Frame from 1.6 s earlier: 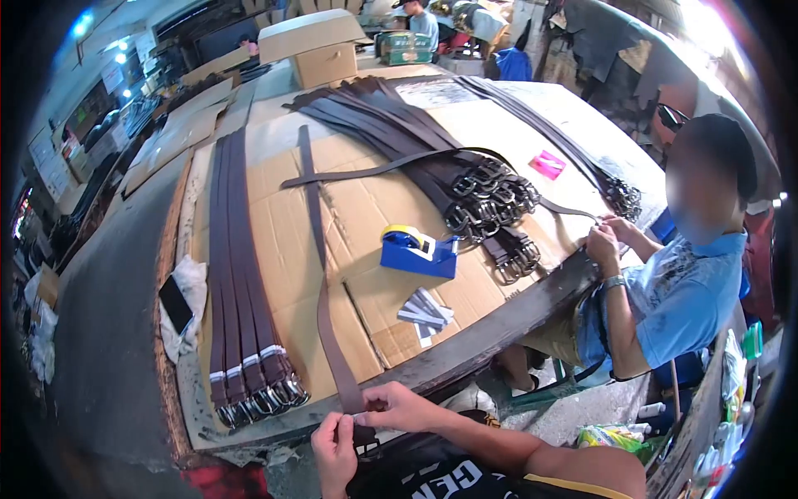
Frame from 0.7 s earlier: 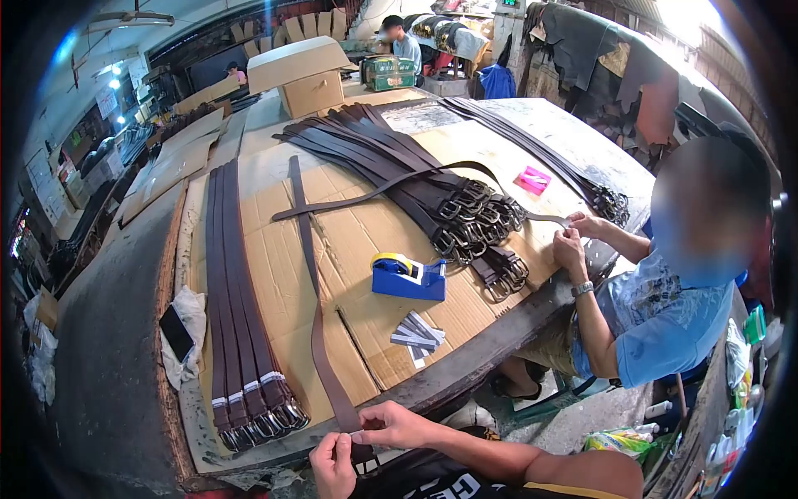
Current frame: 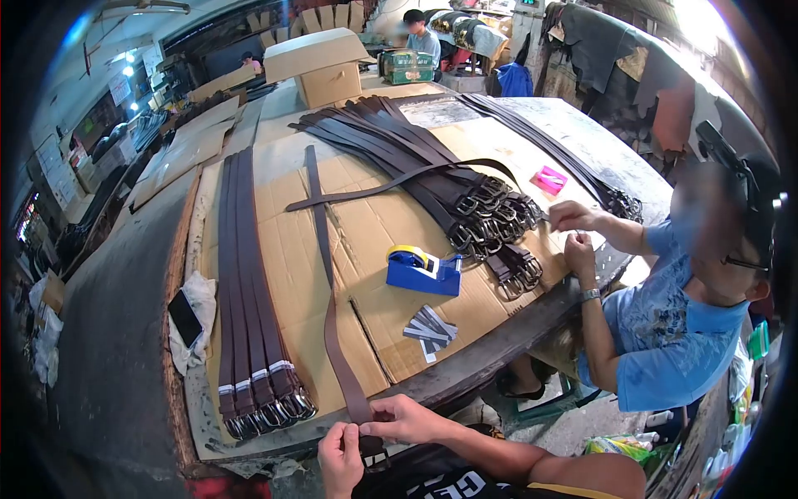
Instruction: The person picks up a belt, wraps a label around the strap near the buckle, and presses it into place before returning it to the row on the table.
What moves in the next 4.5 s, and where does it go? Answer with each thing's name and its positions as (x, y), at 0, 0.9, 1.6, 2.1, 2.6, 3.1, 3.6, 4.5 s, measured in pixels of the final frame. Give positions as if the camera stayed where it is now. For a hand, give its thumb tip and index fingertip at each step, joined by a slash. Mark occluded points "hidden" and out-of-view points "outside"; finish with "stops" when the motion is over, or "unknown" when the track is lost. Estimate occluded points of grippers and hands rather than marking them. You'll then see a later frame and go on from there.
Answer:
brown leather belt with metal buckle: (333, 297) (328, 315) (325, 315) (326, 316) (321, 317) (335, 323) (353, 147) (264, 333)
left hand: (353, 425)/(355, 439) (344, 423)/(350, 438) (339, 425)/(348, 439) (336, 428)/(347, 438) (341, 437)/(379, 445) (377, 470)/(377, 459) (372, 475)/(369, 470) outside
right hand: (362, 430)/(371, 432) (362, 425)/(374, 429) (362, 424)/(371, 425) (361, 430)/(368, 432) (362, 426)/(368, 433) (317, 349)/(310, 342) (210, 15)/(199, 32) (215, 265)/(222, 256)

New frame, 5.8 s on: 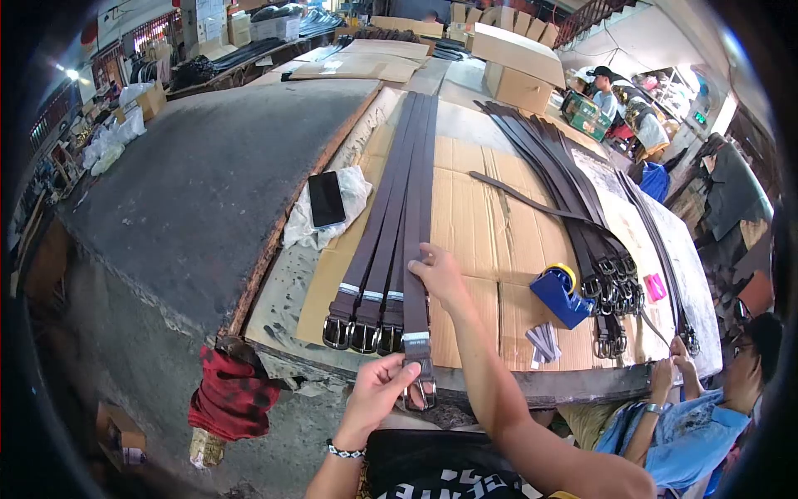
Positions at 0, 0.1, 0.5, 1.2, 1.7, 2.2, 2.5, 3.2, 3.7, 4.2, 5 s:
brown leather belt with metal buckle: (416, 243) (416, 233) (414, 220) (406, 228) stops
left hand: (417, 368)/(425, 365) (416, 358)/(424, 352) (404, 348)/(410, 334) (378, 349)/(376, 342) (376, 363)/(373, 359) (401, 363)/(393, 350) (400, 362)/(391, 347) (483, 359)/(484, 348) (498, 334)/(496, 317) (492, 331)/(490, 321) (488, 328)/(486, 320)
right hand: (411, 264)/(424, 245) (412, 248)/(422, 232) (412, 228)/(421, 216) (404, 240)/(415, 220) (448, 306)/(446, 293) (490, 357)/(487, 349) (502, 371)/(500, 366) (525, 366)/(522, 364) (523, 364)/(524, 364) (612, 260)/(621, 257) (597, 242)/(594, 243)

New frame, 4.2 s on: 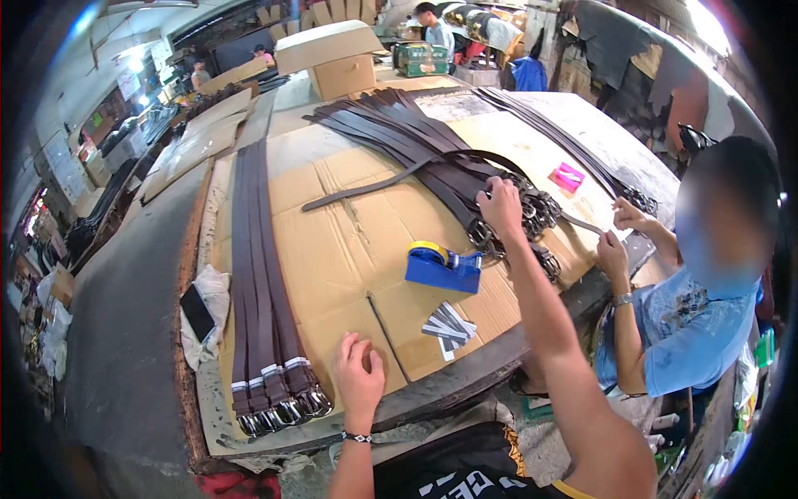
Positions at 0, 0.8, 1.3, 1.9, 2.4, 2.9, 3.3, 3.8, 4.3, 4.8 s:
brown leather belt with metal buckle: hidden (402, 145) (341, 216) (357, 271) (354, 281) (350, 288) (353, 296) (362, 310) stops
grey and white label strip: hidden hidden hidden hidden (443, 334) (440, 333) (439, 334) (381, 419) stops
left hand: (374, 354)/(368, 345) (369, 354)/(364, 347) (344, 350)/(346, 347) (374, 379)/(377, 371) (372, 400)/(373, 387) (363, 402)/(371, 394) (369, 410)/(373, 400) (382, 427)/(390, 419) stops
right hand: (482, 193)/(493, 183) (459, 184)/(457, 186) (366, 317)/(360, 307) (437, 364)/(433, 349) (456, 341)/(461, 332) (458, 339)/(462, 334) (454, 340)/(454, 338) (400, 415)/(397, 402) stops

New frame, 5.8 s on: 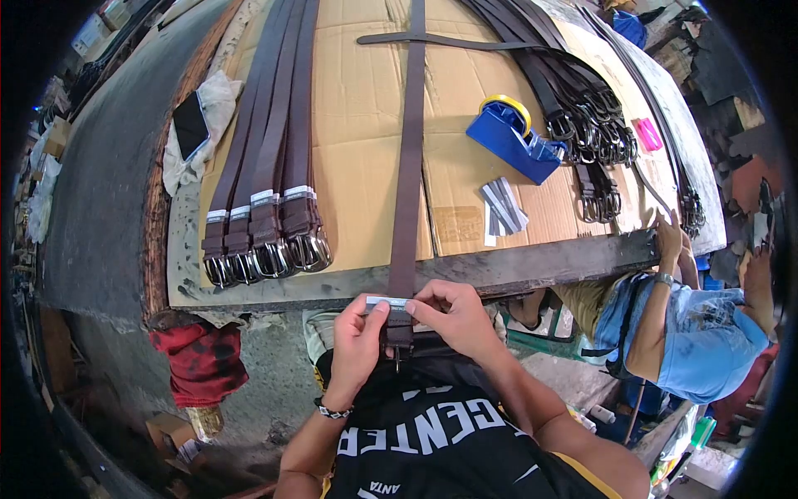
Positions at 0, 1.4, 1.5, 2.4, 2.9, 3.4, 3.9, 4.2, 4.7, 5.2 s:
brown leather belt with metal buckle: (410, 152) (406, 156) (406, 157) (407, 158) (400, 161) (400, 164) (400, 164) (400, 165) stops
grey and white label strip: (390, 303) (393, 308) (393, 308) (387, 311) (391, 319) (386, 319) (387, 322) (386, 325) (392, 335) (393, 335)
left hand: (386, 305)/(394, 301) (385, 313)/(390, 314) (384, 312)/(390, 311) (376, 312)/(396, 321) (370, 311)/(385, 313) (374, 317)/(382, 319) (376, 317)/(380, 323) (374, 317)/(378, 324) (379, 334)/(393, 327) (380, 334)/(392, 332)
right hand: (411, 306)/(415, 310) (407, 310)/(408, 315) (407, 311)/(407, 315) (400, 308)/(394, 311) (400, 315)/(409, 318) (394, 318)/(401, 323) (396, 322)/(405, 328) (393, 324)/(404, 331) (402, 334)/(409, 337) (402, 335)/(409, 338)

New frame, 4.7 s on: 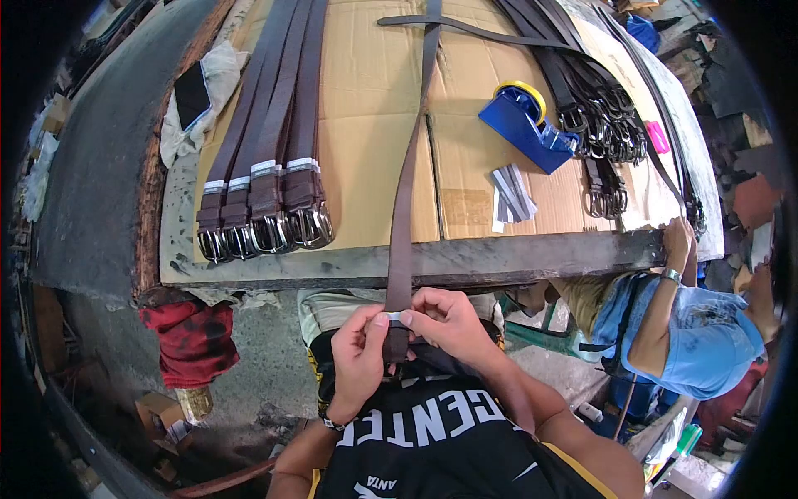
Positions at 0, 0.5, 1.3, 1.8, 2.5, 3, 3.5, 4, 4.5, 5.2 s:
brown leather belt with metal buckle: (411, 147) (412, 147) (420, 148) (421, 141) (419, 140) (421, 138) (428, 134) (444, 127) stops
grey and white label strip: (394, 318) (394, 319) (395, 315) (394, 308) (383, 302) (387, 301) (389, 294) (396, 296) (398, 295) (391, 294)
left hand: (381, 316)/(395, 310) (382, 317)/(394, 315) (383, 313)/(391, 326) (382, 305)/(389, 317) (377, 310)/(387, 314) (390, 312)/(398, 321) (383, 304)/(387, 319) (389, 306)/(396, 320) (391, 307)/(400, 318) (385, 305)/(392, 320)
right hand: (405, 318)/(411, 321) (404, 319)/(411, 322) (402, 318)/(417, 321) (403, 309)/(416, 318) (392, 303)/(408, 306) (398, 301)/(411, 305) (511, 212)/(499, 221) (586, 143)/(583, 138) (571, 138)/(569, 142) (588, 144)/(572, 137)

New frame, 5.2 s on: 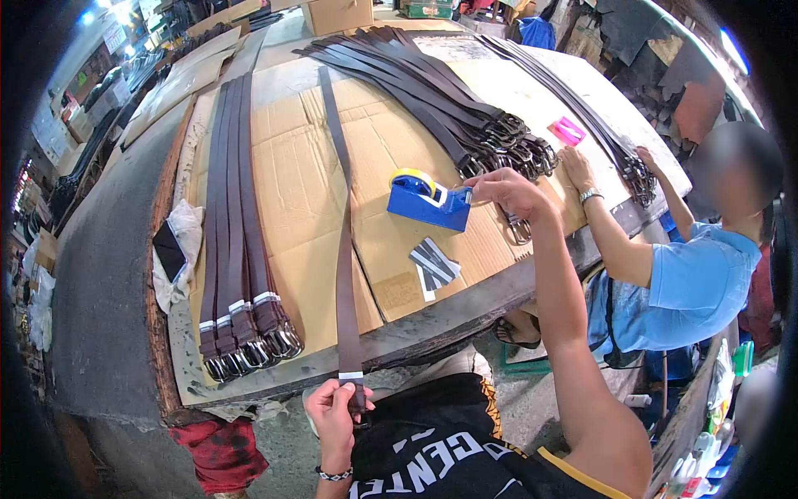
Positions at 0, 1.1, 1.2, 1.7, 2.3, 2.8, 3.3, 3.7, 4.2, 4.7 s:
brown leather belt with metal buckle: (345, 237) (341, 253) (339, 255) (335, 268) (338, 266) stops
right hand: (479, 189)/(468, 189) (403, 326)/(402, 320) (378, 360)/(377, 355) (354, 373)/(344, 365) (355, 375)/(341, 358) (356, 377)/(342, 360) (354, 375)/(340, 360) (355, 376)/(343, 353) stops

